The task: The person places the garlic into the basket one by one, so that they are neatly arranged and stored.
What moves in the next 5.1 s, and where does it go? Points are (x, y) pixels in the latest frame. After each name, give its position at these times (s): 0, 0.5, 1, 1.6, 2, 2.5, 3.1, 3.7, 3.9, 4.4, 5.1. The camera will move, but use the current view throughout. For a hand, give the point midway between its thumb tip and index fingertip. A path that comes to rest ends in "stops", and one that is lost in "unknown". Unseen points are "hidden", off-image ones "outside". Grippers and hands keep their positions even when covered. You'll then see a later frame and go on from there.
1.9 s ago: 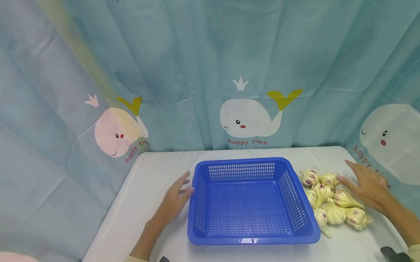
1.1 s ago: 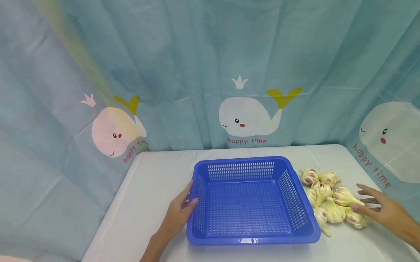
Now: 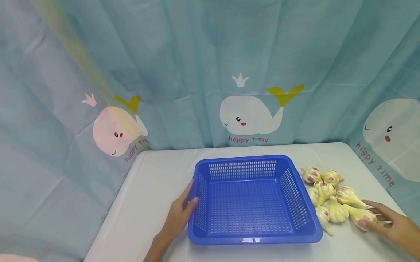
garlic bulb: (364, 219) (373, 216) (359, 204) (334, 189) (318, 178) (302, 167) (285, 158) (274, 154) (267, 154) (248, 158) (234, 166)
right hand: (362, 209) (368, 214) (355, 204) (335, 190) (319, 179) (303, 169) (285, 159) (273, 155) (267, 154) (246, 159) (230, 167)

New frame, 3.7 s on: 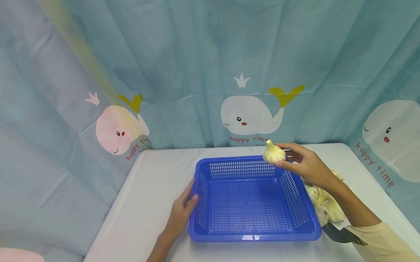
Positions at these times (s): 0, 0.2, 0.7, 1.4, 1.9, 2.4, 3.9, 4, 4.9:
garlic bulb: (274, 154) (268, 154) (249, 158) (235, 165) (227, 173) (223, 177) (217, 183) (217, 183) (217, 188)
right hand: (273, 155) (268, 154) (247, 159) (231, 166) (223, 174) (219, 179) (213, 186) stops

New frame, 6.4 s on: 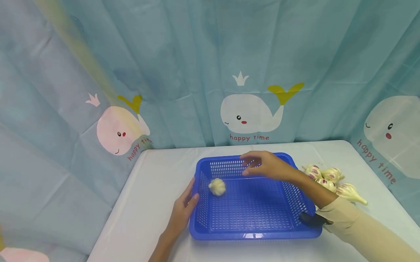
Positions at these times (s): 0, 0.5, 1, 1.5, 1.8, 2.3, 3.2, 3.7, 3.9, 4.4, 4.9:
right hand: (238, 167) (260, 167) (282, 172) (307, 175) (322, 179) (339, 186) (354, 186) (354, 187) (353, 189) (347, 190) (349, 189)

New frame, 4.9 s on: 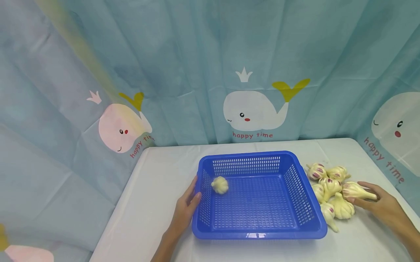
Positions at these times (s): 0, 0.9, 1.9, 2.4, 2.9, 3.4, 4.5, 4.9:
garlic bulb: (354, 191) (358, 186) (352, 178) (342, 171) (329, 162) (316, 157) (293, 146) (286, 146)
right hand: (356, 189) (360, 184) (353, 176) (343, 169) (331, 161) (318, 156) (294, 146) (285, 146)

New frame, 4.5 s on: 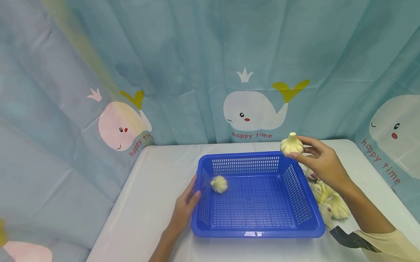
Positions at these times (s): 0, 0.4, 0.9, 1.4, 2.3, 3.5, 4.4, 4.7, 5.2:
garlic bulb: (292, 146) (285, 146) (275, 147) (264, 152) (251, 158) (239, 170) (236, 177) (234, 179) (232, 179)
right hand: (293, 146) (284, 146) (274, 147) (262, 151) (247, 159) (234, 171) (231, 179) stops

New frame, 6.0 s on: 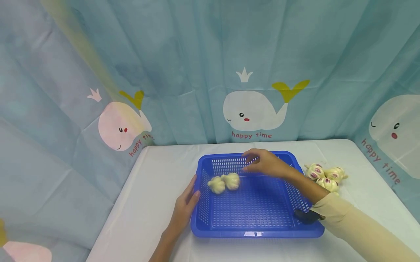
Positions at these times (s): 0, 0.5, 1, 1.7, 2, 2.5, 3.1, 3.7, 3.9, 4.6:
right hand: (239, 164) (250, 157) (270, 161) (298, 169) (313, 174) (334, 183) (341, 193) (340, 203) stops

